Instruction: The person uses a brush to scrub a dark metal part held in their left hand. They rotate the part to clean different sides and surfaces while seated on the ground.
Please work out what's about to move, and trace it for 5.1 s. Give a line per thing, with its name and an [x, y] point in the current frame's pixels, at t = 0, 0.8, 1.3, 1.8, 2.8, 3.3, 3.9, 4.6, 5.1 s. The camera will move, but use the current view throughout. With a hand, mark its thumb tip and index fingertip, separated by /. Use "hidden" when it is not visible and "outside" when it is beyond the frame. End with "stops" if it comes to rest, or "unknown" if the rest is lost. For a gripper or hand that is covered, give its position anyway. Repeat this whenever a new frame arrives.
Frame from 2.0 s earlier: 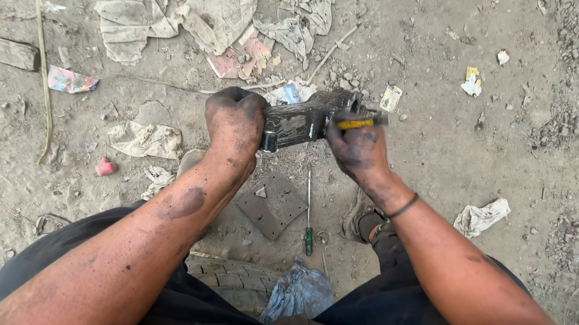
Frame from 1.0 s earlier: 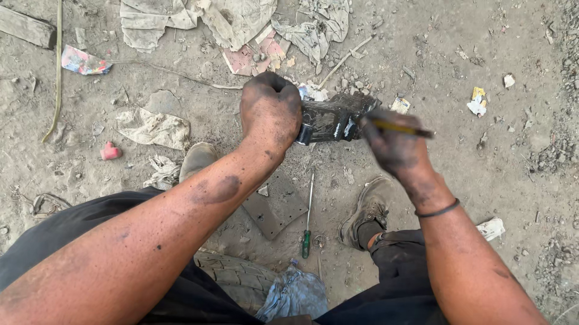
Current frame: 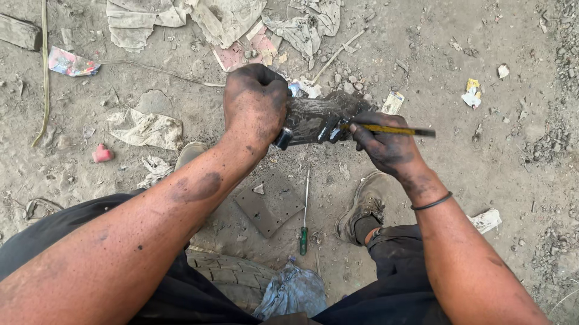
thin yellow scraping blade: [391, 129] [409, 135] [364, 151] [400, 122] [392, 145] [377, 160] [398, 148] [369, 159] [380, 147]
left hand: [276, 89]/[283, 89] [271, 85]/[276, 86] [267, 79]/[273, 78] [273, 86]/[282, 86] [276, 85]/[285, 82] [278, 79]/[285, 81] [273, 76]/[280, 74] [278, 77]/[285, 77] [276, 80]/[284, 79]
right hand: [354, 126]/[351, 123] [355, 133]/[350, 135] [340, 152]/[339, 152] [359, 127]/[356, 120] [346, 131]/[347, 133] [347, 128]/[346, 124] [358, 127]/[357, 126] [342, 131]/[343, 131] [350, 121]/[349, 121]

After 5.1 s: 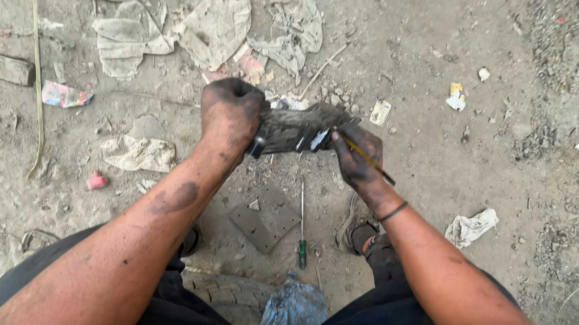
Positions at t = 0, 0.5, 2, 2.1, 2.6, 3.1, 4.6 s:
thin yellow scraping blade: [365, 156] [375, 152] [354, 157] [371, 137] [362, 143] [357, 141] [353, 141]
left hand: [255, 100]/[263, 98] [259, 104]/[265, 102] [252, 105]/[258, 106] [250, 104]/[258, 103] [247, 110]/[252, 109] [244, 107]/[252, 104] [250, 100]/[255, 103]
right hand: [333, 132]/[333, 133] [340, 126]/[338, 129] [328, 131]/[329, 139] [326, 131]/[325, 140] [325, 129]/[323, 135] [322, 136]/[319, 137] [312, 144]/[310, 148]

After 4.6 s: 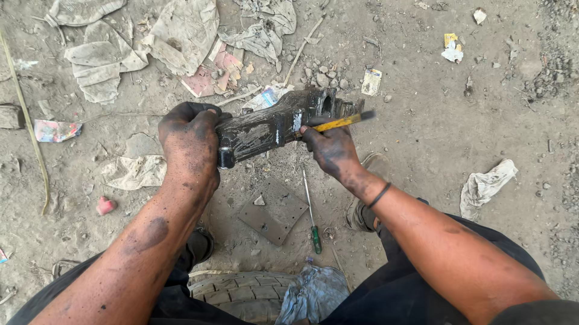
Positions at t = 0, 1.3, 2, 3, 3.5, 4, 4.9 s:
dark greasy metal part: [274, 125] [269, 126] [270, 124] [269, 110] [265, 115] [266, 122] [267, 121]
thin yellow scraping blade: [339, 123] [327, 143] [325, 134] [327, 129] [334, 111] [331, 126] [330, 133]
left hand: [213, 109]/[220, 110] [212, 104]/[219, 107] [213, 104]/[219, 107] [209, 98]/[218, 101] [207, 98]/[214, 101] [208, 104]/[215, 103] [209, 106]/[213, 106]
right hand: [297, 135]/[297, 139] [288, 144]/[290, 143] [288, 139]/[290, 136] [287, 128]/[290, 132] [300, 113]/[298, 120] [297, 133]/[293, 128] [295, 135]/[298, 140]

